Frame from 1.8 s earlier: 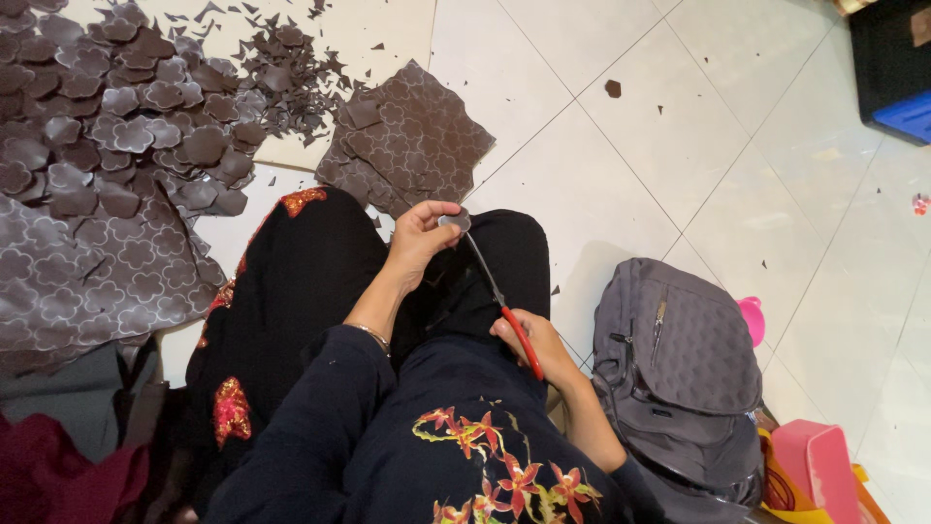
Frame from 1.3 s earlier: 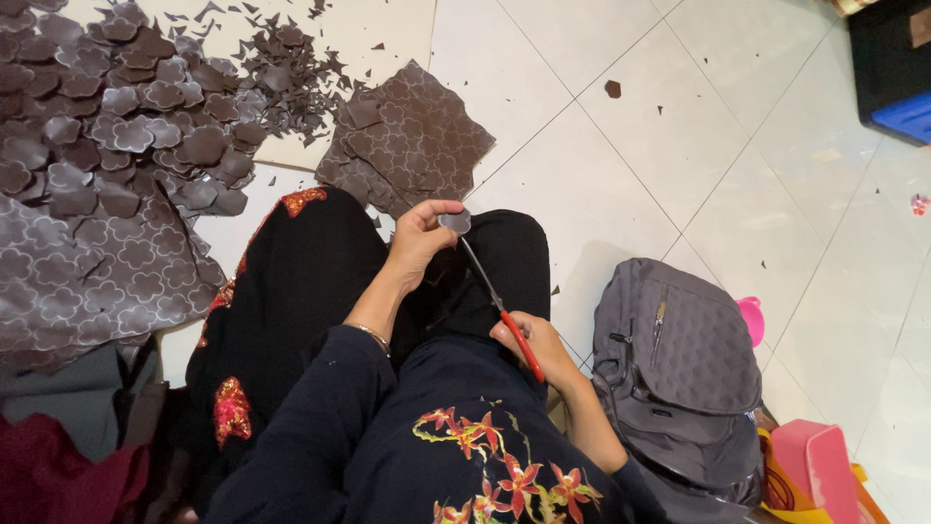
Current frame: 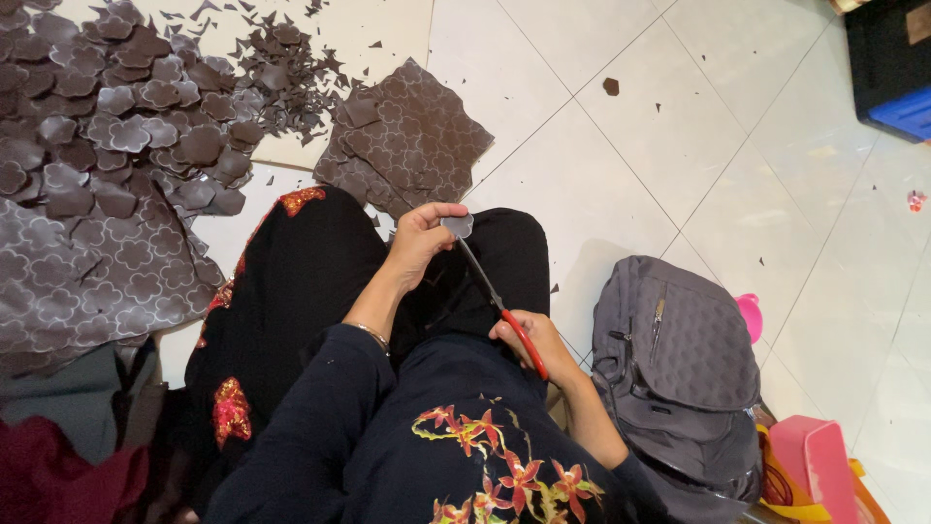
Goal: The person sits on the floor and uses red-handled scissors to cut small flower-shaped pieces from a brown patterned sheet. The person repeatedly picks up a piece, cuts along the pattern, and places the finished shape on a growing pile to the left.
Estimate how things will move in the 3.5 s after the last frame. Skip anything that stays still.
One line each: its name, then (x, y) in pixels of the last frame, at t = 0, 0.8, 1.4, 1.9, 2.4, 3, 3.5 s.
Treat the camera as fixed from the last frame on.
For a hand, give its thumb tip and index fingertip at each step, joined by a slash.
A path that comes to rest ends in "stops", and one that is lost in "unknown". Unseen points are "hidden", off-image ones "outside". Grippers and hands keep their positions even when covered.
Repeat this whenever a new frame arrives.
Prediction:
red-handled scissors: (500, 306) (501, 307) (514, 295) (515, 227) (511, 204) (517, 210) (515, 231)
small brown flower-shaped piece: (457, 226) (458, 227) (455, 216) (455, 226) (464, 226) (430, 205) hidden
left hand: (456, 231)/(469, 206) (457, 233)/(470, 206) (457, 214)/(463, 192) (468, 224)/(467, 193) (478, 228)/(481, 210) (437, 185)/(438, 175) (189, 92)/(166, 122)
right hand: (496, 323)/(496, 339) (497, 322)/(506, 345) (503, 314)/(500, 322) (479, 246)/(496, 241) (478, 227)/(493, 221) (486, 233)/(492, 224) (479, 241)/(481, 234)

